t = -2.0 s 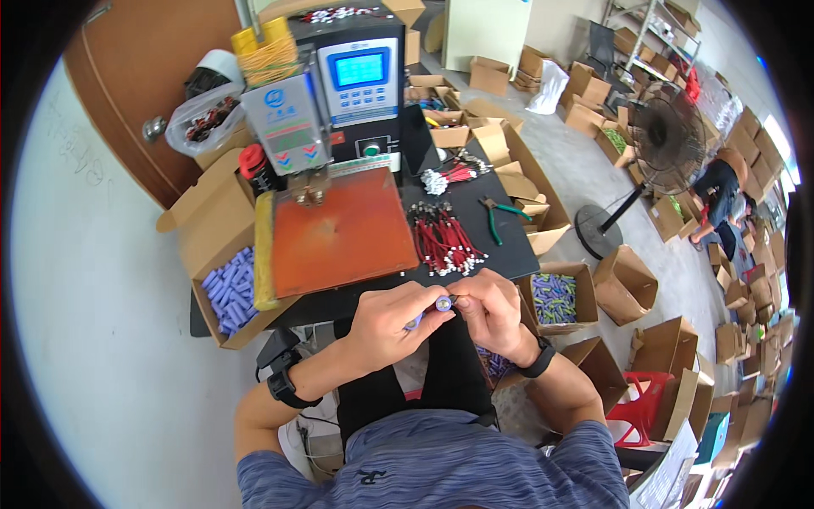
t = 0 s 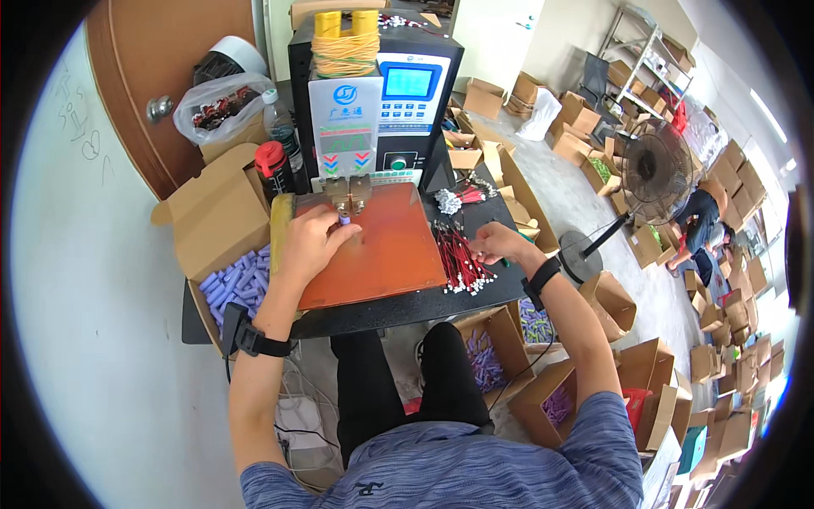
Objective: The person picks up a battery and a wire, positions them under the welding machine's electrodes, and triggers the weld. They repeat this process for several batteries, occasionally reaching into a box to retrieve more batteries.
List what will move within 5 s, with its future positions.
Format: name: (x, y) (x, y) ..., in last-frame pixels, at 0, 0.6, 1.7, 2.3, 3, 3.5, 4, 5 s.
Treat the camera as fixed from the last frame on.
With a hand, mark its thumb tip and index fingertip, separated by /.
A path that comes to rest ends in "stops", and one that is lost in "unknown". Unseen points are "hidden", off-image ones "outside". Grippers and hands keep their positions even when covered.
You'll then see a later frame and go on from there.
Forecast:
purple cylindrical battery: (345, 220) (351, 227) (357, 224) (357, 226) (357, 226) (355, 228) (317, 229) (355, 226)
red and black connector wire: (472, 247) (467, 231) (386, 214) (384, 216) (381, 215) (379, 216) (385, 218) (366, 231)
left hand: (355, 228)/(337, 224) (360, 239)/(350, 231) (353, 236)/(351, 228) (354, 236)/(353, 227) (355, 236)/(354, 226) (351, 237)/(354, 223) (336, 218)/(336, 207) (358, 235)/(353, 226)
right hand: (469, 246)/(474, 252) (479, 238)/(468, 229) (376, 216)/(374, 210) (371, 222)/(373, 219) (368, 222)/(372, 217) (367, 223)/(372, 219) (374, 225)/(377, 204) (371, 221)/(374, 224)

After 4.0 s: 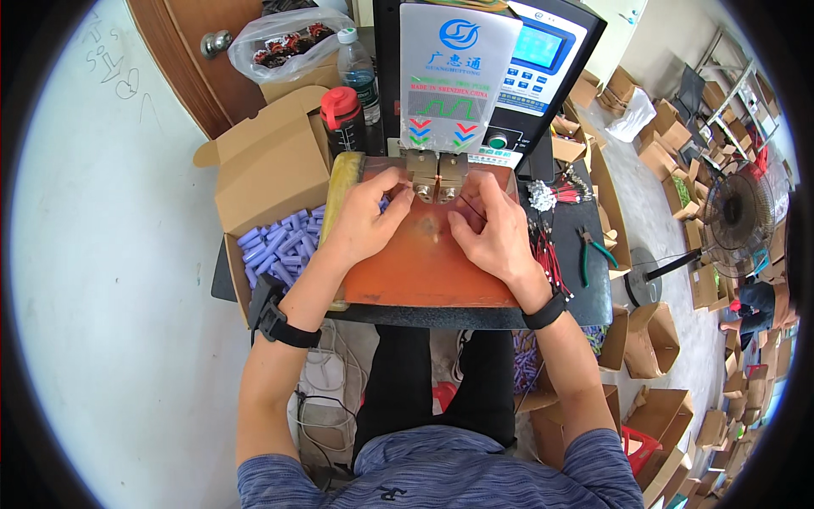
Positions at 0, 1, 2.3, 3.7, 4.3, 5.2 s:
purple cylindrical battery: (384, 204) (433, 209) (430, 208) hidden hidden hidden
purple cylindrical battery: hidden hidden hidden (404, 215) (427, 214) (430, 213)
red and black connector wire: (471, 207) (445, 221) hidden hidden hidden hidden
red and black connector wire: hidden hidden hidden hidden (558, 221) (461, 199)
left hand: (410, 196)/(413, 181) (434, 222)/(429, 209) (433, 221)/(429, 209) (434, 229)/(404, 214) (434, 237)/(429, 217) (431, 225)/(428, 211)
right hand: (455, 213)/(465, 189) (454, 211)/(457, 214) unknown

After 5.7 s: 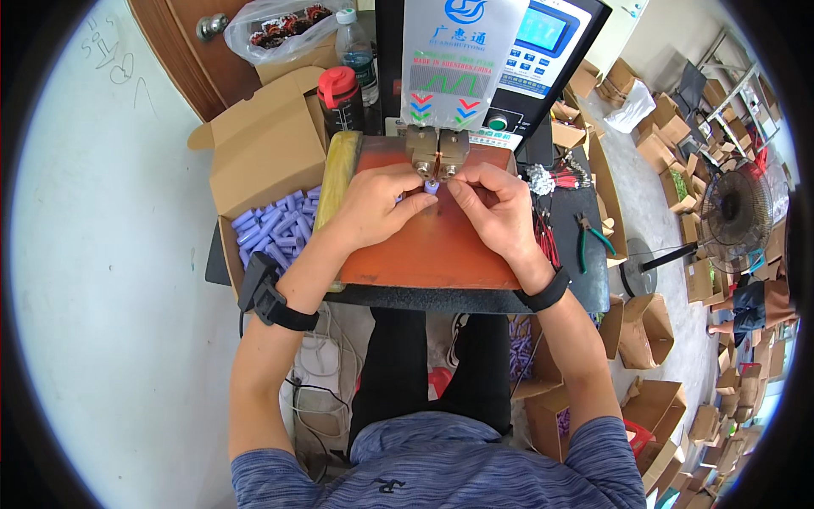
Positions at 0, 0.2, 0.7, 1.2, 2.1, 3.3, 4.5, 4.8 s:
purple cylindrical battery: (431, 187) (432, 187) (432, 186) (428, 188) (411, 188) (432, 190) (432, 193) (564, 265)
red and black connector wire: (468, 186) (467, 188) (464, 190) (446, 187) (448, 169) (459, 187) (448, 187) (579, 259)
left hand: (427, 201)/(427, 186) (425, 201)/(430, 183) (429, 200)/(428, 189) (426, 200)/(430, 183) (408, 189)/(415, 174) (428, 204)/(425, 189) (415, 185)/(421, 166) (386, 153)/(400, 149)
right hand: (453, 186)/(453, 180) (449, 188)/(452, 182) (444, 188)/(449, 184) (442, 190)/(448, 187) (453, 176)/(462, 166) (457, 187)/(460, 185) (457, 186)/(457, 182) (579, 263)/(578, 257)

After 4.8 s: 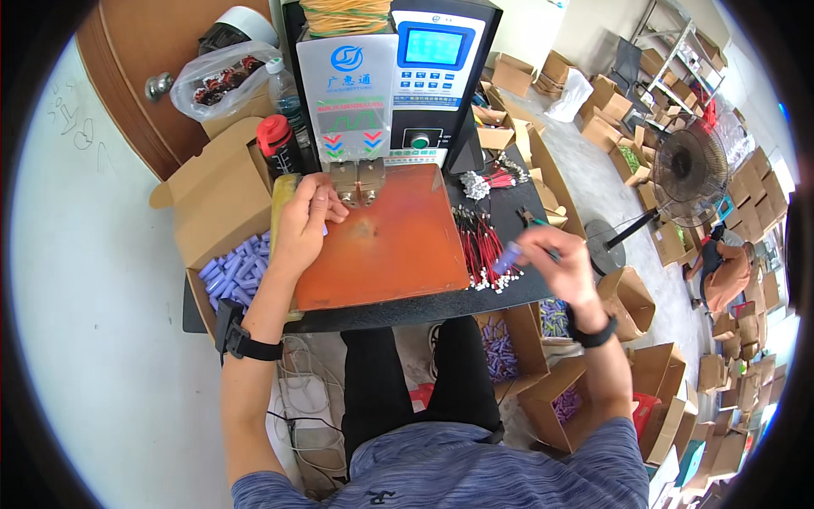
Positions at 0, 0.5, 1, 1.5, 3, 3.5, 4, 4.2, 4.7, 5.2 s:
purple cylindrical battery: hidden (338, 218) (333, 207) (352, 215) (371, 214) (371, 216) (370, 216) (368, 215) (366, 214) (359, 210)
red and black connector wire: hidden hidden (513, 221) (509, 235) (397, 205) (393, 208) stops
left hand: (324, 188)/(336, 182) (358, 214)/(343, 202) (353, 208)/(345, 210) (360, 227)/(363, 215) (364, 227)/(366, 208) (363, 229)/(369, 207) (364, 225)/(371, 204) (365, 226)/(371, 206) (363, 225)/(368, 208) (358, 216)/(355, 209)
right hand: (521, 253)/(518, 248) (506, 246)/(512, 246) (519, 231)/(516, 233) (516, 237)/(514, 238) (388, 206)/(386, 200) (385, 210)/(385, 205) (383, 210)/(384, 206) (382, 211)/(383, 206) (381, 214)/(383, 205) (390, 210)/(390, 195)

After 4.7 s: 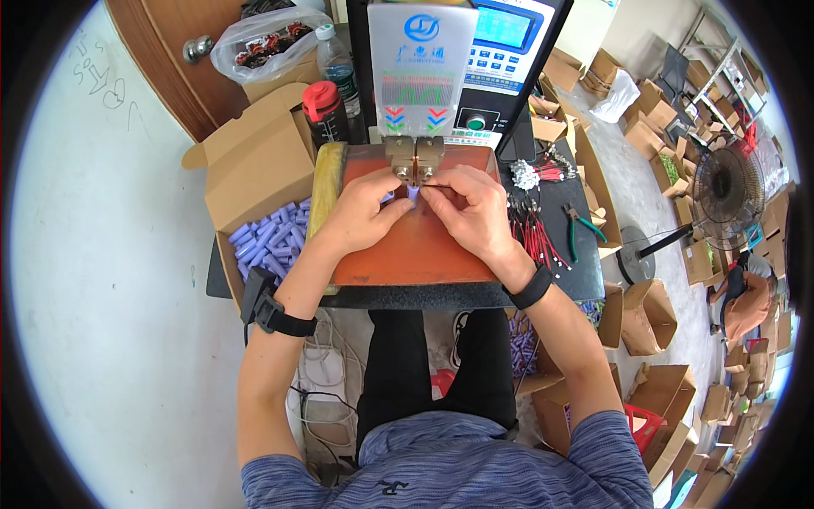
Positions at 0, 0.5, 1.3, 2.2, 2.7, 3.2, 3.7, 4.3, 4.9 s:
purple cylindrical battery: (412, 192) (405, 187) (421, 210) (414, 191) (413, 192) (432, 195) (541, 340) hidden hidden
left hand: (410, 203)/(416, 185) (405, 193)/(402, 185) (416, 225)/(419, 204) (411, 208)/(406, 197) (409, 207)/(404, 199) (400, 197)/(397, 194) (400, 182)/(401, 175) (403, 189)/(394, 184) (404, 187)/(389, 176)
right hand: (430, 193)/(433, 184) (439, 190)/(440, 174) (438, 186)/(439, 175) (433, 190)/(437, 184) (430, 188)/(435, 182) (456, 197)/(456, 194) (572, 277)/(574, 271) (563, 230)/(560, 226) (556, 221)/(555, 218)

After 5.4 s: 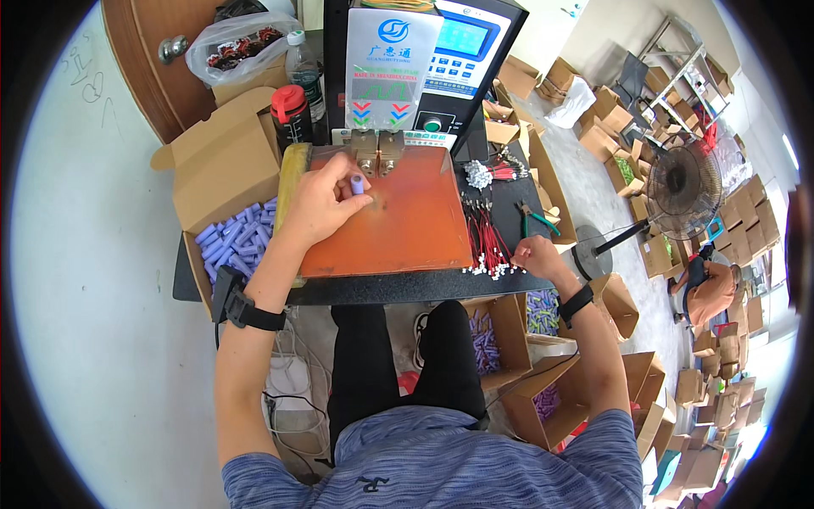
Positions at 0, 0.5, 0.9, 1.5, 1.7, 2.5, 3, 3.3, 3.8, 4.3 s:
purple cylindrical battery: (357, 186) (368, 187) (362, 193) (376, 187) (375, 187) (375, 187) (376, 188) (375, 189) (359, 177) (375, 186)
red and black connector wire: (514, 261) (521, 225) (526, 201) (411, 180) (410, 179) (405, 182) (406, 183) (403, 183) (405, 177) (391, 189)
left hand: (367, 198)/(359, 176) (371, 199)/(371, 187) (368, 198)/(373, 183) (372, 200)/(371, 190) (371, 200)/(373, 189) (371, 199)/(376, 186) (370, 199)/(376, 186) (371, 199)/(376, 185) (363, 187)/(359, 178) (377, 198)/(366, 191)
right hand: (515, 261)/(520, 259) (524, 231)/(522, 227) (532, 193)/(530, 197) (400, 177)/(398, 174) (396, 181)/(397, 175) (389, 184)/(394, 180) (389, 185)/(393, 180) (390, 187)/(396, 179) (403, 179)/(403, 172) (399, 183)/(399, 178)

